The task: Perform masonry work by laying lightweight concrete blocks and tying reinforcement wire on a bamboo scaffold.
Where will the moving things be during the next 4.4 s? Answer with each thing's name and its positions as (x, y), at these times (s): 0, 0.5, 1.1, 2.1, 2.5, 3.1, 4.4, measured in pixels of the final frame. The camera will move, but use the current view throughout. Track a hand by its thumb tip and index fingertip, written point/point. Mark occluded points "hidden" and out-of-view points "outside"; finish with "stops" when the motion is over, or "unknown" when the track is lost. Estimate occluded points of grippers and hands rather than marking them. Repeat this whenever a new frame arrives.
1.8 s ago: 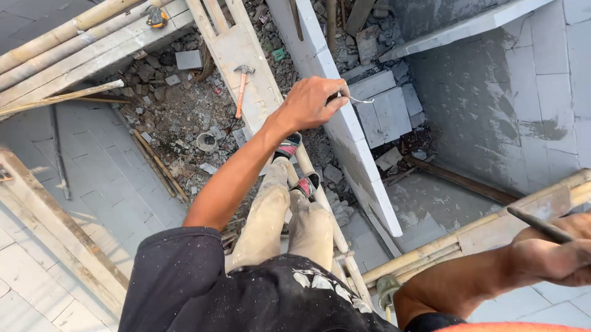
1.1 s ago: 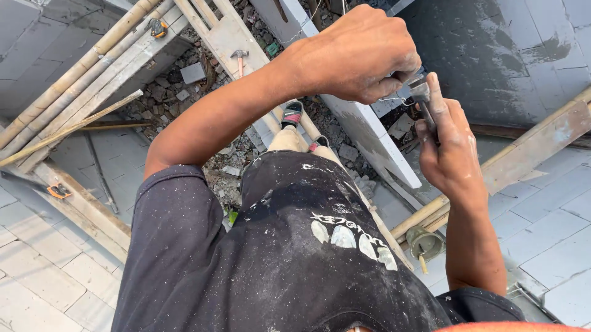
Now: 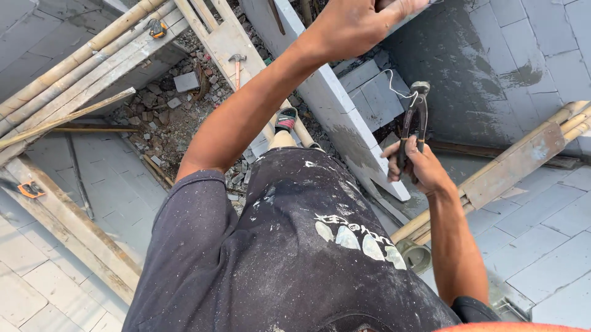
metal pincers with dark handles: (414, 126) (480, 183) (521, 257) (471, 328) outside outside outside
thin white string: (395, 88) (433, 113) (441, 147) (453, 267) (462, 274) (452, 313) (445, 319)
left hand: (418, 16)/(405, 32) (486, 32)/(490, 46) (528, 231)/(531, 232) (455, 271)/(443, 265) (443, 309)/(444, 308) (447, 311)/(443, 308) (439, 307)/(437, 306)
right hand: (407, 136)/(395, 150) (457, 163)/(460, 165) (505, 229)/(496, 229) (475, 304)/(467, 304) (444, 322)/(438, 322) outside outside

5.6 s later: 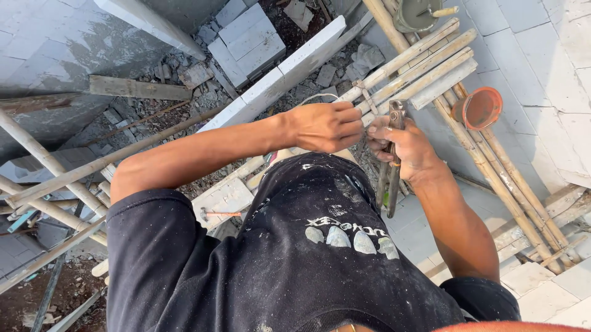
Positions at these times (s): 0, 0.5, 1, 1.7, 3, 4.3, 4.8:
metal pincers with dark handles: (392, 157) (399, 140) (381, 132) (386, 161) (455, 49) (508, 46) (462, 29)
thin white string: (323, 96) (360, 131) (341, 129) (307, 112) (316, 77) outside outside
left hand: (353, 133)/(354, 132) (354, 131)/(353, 138) (346, 118)/(336, 133) (319, 152)/(327, 146) (410, 57)/(404, 58) outside unknown
right hand: (372, 128)/(374, 129) (367, 132)/(369, 137) (353, 135)/(358, 134) (352, 148)/(357, 148) (418, 70)/(424, 73) (486, 49)/(499, 43) (457, 52)/(458, 34)

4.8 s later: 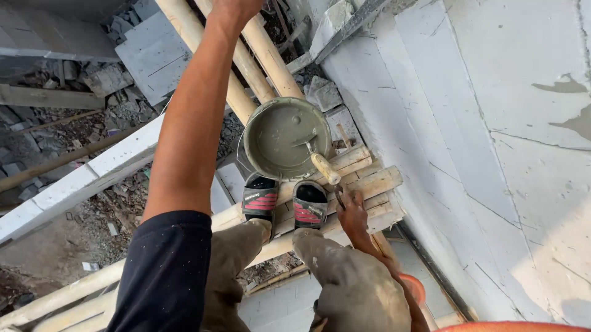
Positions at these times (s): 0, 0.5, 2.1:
metal pincers with dark handles: (342, 198) (316, 179) (316, 179)
thin white string: (156, 86) (230, 31) (239, 67)
right hand: (339, 206)/(345, 184) (369, 80)/(374, 63) (385, 1)/outside

